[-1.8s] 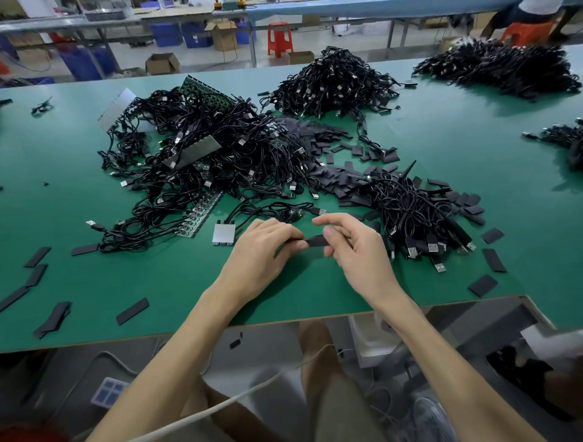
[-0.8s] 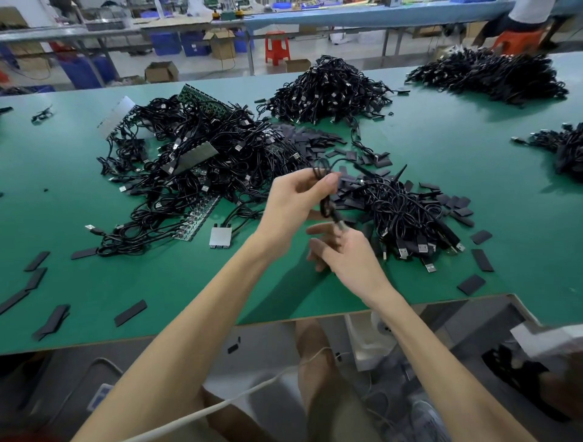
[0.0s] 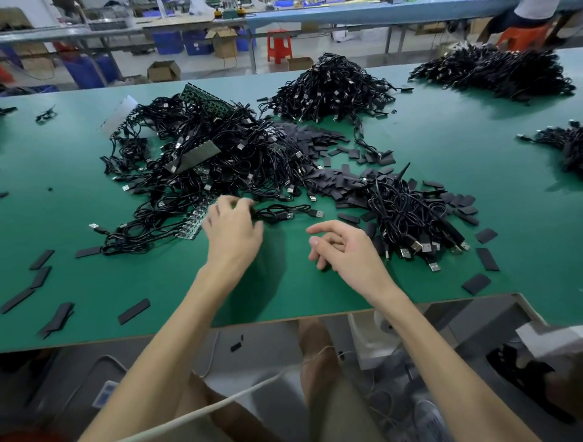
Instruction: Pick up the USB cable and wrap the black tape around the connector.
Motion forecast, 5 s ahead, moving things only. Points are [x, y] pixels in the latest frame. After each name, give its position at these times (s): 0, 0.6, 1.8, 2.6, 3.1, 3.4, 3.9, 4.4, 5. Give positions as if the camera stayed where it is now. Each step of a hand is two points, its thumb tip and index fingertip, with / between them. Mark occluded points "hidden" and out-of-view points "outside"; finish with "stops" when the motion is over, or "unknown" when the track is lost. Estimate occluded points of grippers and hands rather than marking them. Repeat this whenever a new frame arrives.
black USB cable with small circuit board: [278, 213] [307, 217] [311, 215] [310, 211] [291, 216] stops
black USB cable with small circuit board: [262, 214] [294, 213] [283, 203] [248, 208] stops
black USB cable with small circuit board: [264, 204] [284, 202] [276, 201] [255, 196] stops
flat black sleeve: hidden hidden hidden hidden hidden [326, 243] [323, 245] [318, 232] [321, 232]
left hand: [258, 220]/[250, 204] [303, 252]/[297, 245] [286, 235]/[287, 233] [313, 223]/[319, 221] [285, 231]/[295, 231] [284, 229]/[292, 229] [287, 231]/[294, 233] [287, 223]/[293, 224] [286, 225]/[291, 222]
right hand: [314, 239]/[310, 235] [305, 250]/[304, 238] [316, 236]/[316, 234] [327, 227]/[325, 215] [323, 240]/[330, 220] [324, 236]/[340, 211] [321, 245]/[325, 242] [315, 234]/[309, 221] [321, 231]/[307, 223]

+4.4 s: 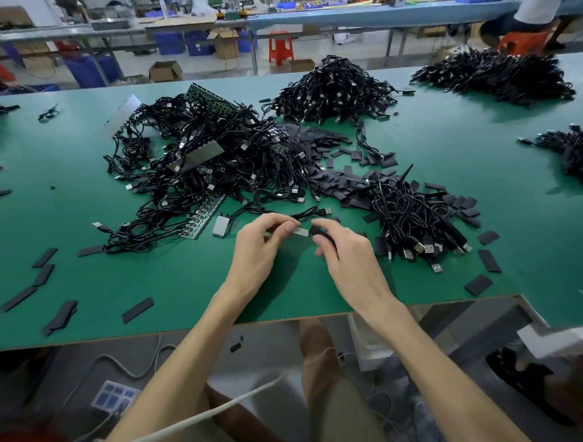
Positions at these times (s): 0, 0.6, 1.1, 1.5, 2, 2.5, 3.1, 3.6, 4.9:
left hand: [290, 224]/[297, 225] [289, 226]/[295, 223] [290, 226]/[296, 225] [291, 227]/[297, 228] [288, 226]/[296, 227] [292, 228]/[299, 229] [292, 227]/[298, 228] [293, 228]/[299, 229] [302, 240]/[305, 229]
right hand: [318, 235]/[312, 222] [324, 232]/[311, 224] [319, 235]/[311, 229] [323, 233]/[314, 233] stops

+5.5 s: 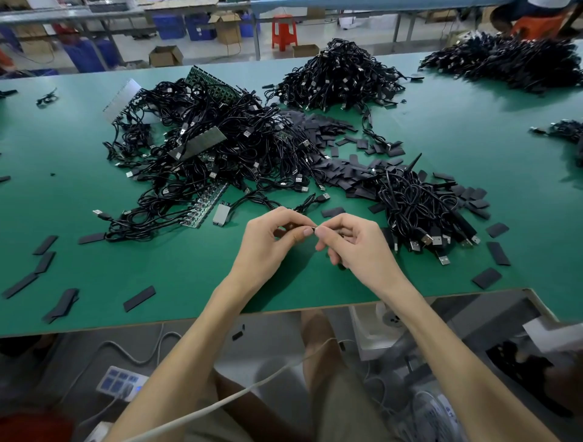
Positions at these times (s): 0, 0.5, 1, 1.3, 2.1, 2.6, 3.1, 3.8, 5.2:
black USB cable with small circuit board: [304, 206] [304, 206] [304, 206] [303, 206] [302, 207] [301, 205] [301, 202] [300, 203] [319, 224]
flat black sleeve: [322, 231] [318, 230] [316, 230] [315, 230] [315, 231] [314, 232] [313, 230] [321, 231] [350, 218]
right hand: [319, 229]/[318, 235] [318, 222]/[315, 245] [318, 225]/[311, 240] [318, 227]/[313, 238] [317, 227]/[314, 252] [316, 224]/[316, 250] [314, 229]/[309, 234] [313, 239]/[310, 225] [355, 209]/[344, 214]

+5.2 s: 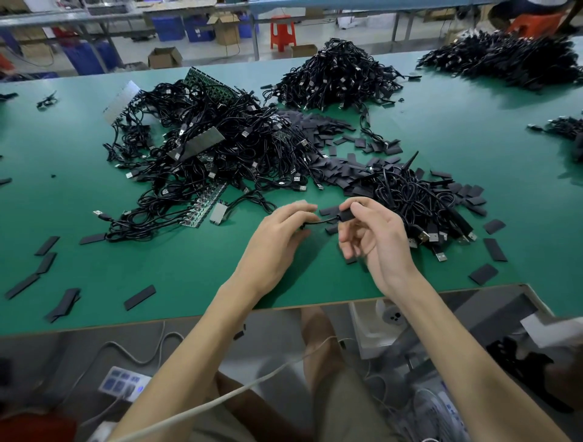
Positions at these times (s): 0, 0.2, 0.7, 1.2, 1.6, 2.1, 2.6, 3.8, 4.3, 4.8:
black USB cable with small circuit board: [317, 221] [311, 211] [371, 158] hidden hidden hidden hidden hidden hidden hidden
black USB cable with small circuit board: [253, 198] [253, 198] [253, 198] [253, 198] [256, 200] [270, 206] [304, 210] [317, 212] [325, 220] [316, 221]
black USB cable with small circuit board: [258, 186] [258, 186] [258, 186] [258, 186] [253, 188] [262, 188] [286, 192] [268, 188] [260, 188] [260, 188]
flat black sleeve: [347, 215] [343, 204] [387, 111] hidden hidden hidden hidden hidden hidden hidden
circuit board strip with attached black cables: [202, 205] [202, 205] [202, 205] [202, 205] [210, 195] [208, 198] [209, 203] stops
left hand: [305, 230]/[314, 221] [299, 218]/[305, 214] [372, 134]/[375, 147] [298, 190]/[304, 179] [235, 215]/[221, 217] [249, 226]/[245, 212] [302, 232]/[302, 228] [262, 218]/[266, 215] [308, 234]/[317, 202] [325, 226]/[323, 225]
right hand: [352, 207]/[341, 211] [354, 197]/[336, 199] [315, 232]/[311, 219] [317, 230]/[311, 222] [317, 230]/[310, 224] [318, 231]/[310, 225] [313, 232]/[312, 224] [324, 220]/[328, 222] [329, 217]/[329, 215] [327, 218]/[327, 216]

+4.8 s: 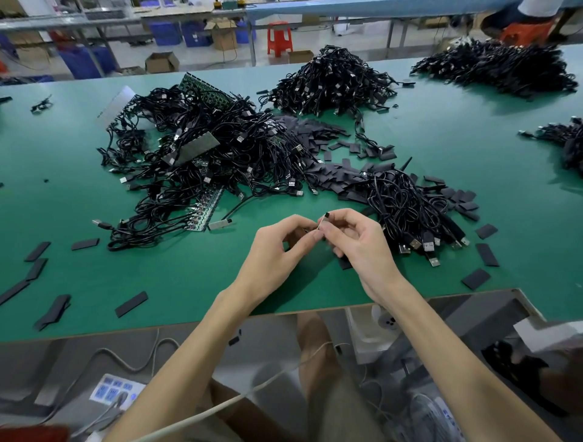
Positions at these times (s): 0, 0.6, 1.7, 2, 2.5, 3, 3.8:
black USB cable with small circuit board: [308, 231] [297, 228] [284, 229] stops
flat black sleeve: hidden hidden [319, 244] [319, 240] [319, 231] [315, 238] [320, 231]
left hand: [319, 233]/[318, 232] [314, 234]/[292, 243] [293, 227]/[303, 217] [298, 230]/[297, 223] [294, 223]/[297, 230] [290, 224]/[294, 223] [293, 228]/[295, 225]
right hand: [321, 224]/[322, 223] [315, 232]/[306, 232] [318, 242]/[314, 232] [321, 237]/[314, 228] [321, 229]/[315, 224] [307, 244]/[310, 235] [315, 234]/[315, 231]

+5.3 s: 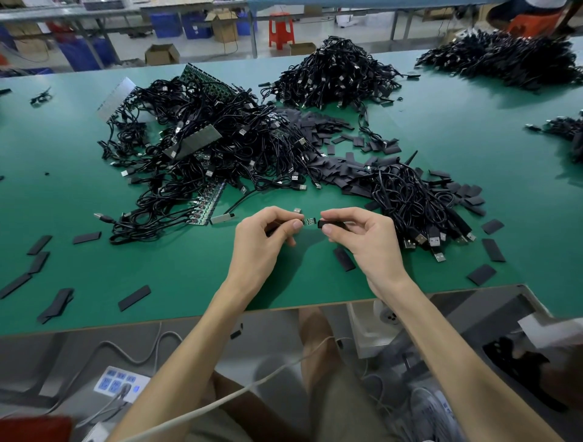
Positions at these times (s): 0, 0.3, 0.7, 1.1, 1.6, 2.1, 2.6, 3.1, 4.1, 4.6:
left hand: [297, 224]/[300, 220] [299, 225]/[303, 222] [301, 226]/[303, 224] [302, 229]/[306, 226] [301, 227]/[301, 222] [302, 227]/[303, 227] [307, 228]/[312, 222] [301, 232]/[309, 227] [302, 229]/[304, 227] [301, 234]/[304, 228]
right hand: [322, 230]/[324, 215] [322, 231]/[323, 213] [321, 233]/[322, 213] [317, 238]/[316, 219] [312, 235]/[310, 221] [313, 232]/[310, 228] [316, 229]/[311, 227] [313, 233]/[308, 230] [312, 235]/[311, 223] [312, 238]/[310, 228]

